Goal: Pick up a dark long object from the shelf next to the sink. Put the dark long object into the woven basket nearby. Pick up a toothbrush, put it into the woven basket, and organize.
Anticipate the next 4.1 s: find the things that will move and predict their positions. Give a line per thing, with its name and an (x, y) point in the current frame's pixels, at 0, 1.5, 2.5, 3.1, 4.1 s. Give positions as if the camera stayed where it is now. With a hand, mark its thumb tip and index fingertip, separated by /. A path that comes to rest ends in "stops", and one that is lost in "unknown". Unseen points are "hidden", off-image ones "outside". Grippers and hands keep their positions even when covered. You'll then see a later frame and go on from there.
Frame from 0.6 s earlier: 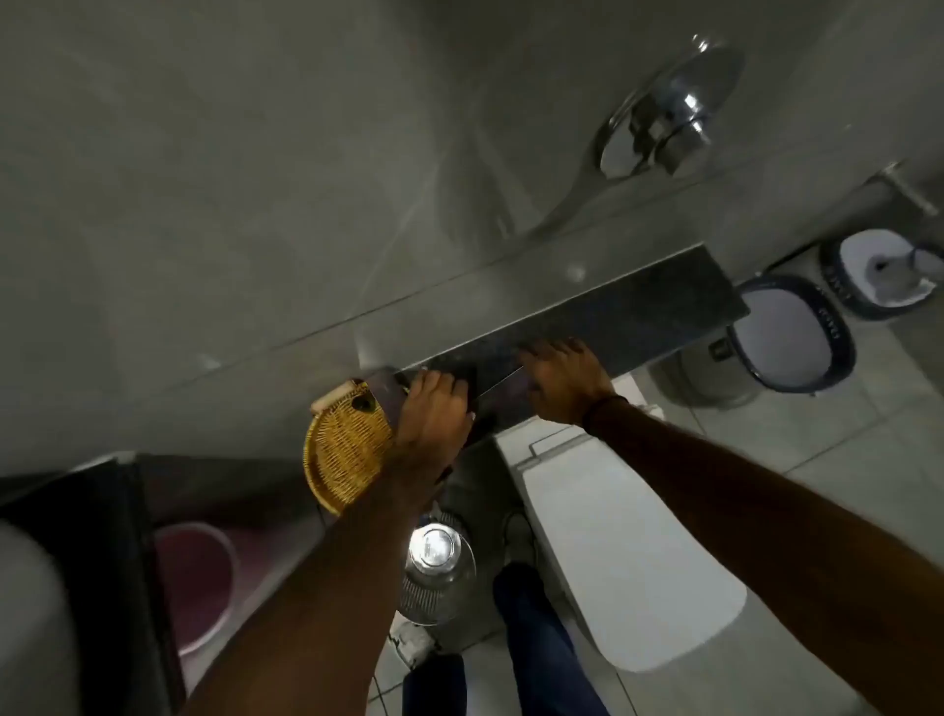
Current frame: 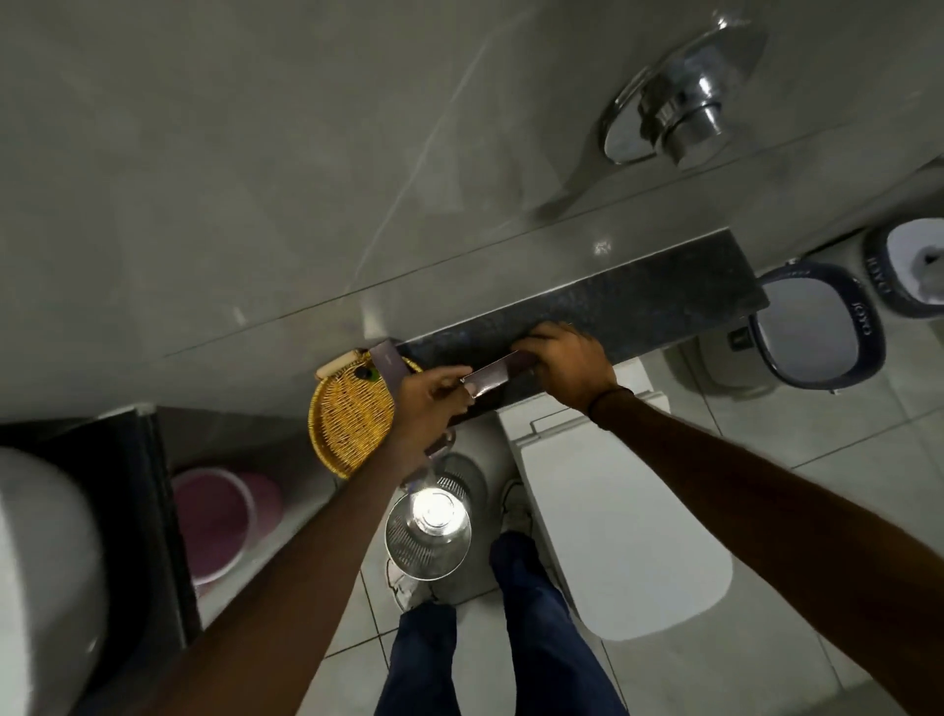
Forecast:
long dark brown toothbrush box: (499, 372) (410, 191) (449, 495) (419, 524) (419, 524)
white toothbrush: hidden (255, 420) (242, 476) (285, 508) (354, 410)
small red and white toothpaste tube: hidden (234, 451) (199, 506) (273, 492) (328, 427)
left hand: (470, 392)/(466, 373) (196, 444)/(247, 443) (147, 482)/(176, 518) (257, 432)/(249, 478) (324, 437)/(330, 428)
right hand: (534, 367)/(518, 345) (107, 411)/(191, 362) (356, 579)/(362, 552) (304, 517)/(326, 505) (367, 423)/(373, 428)

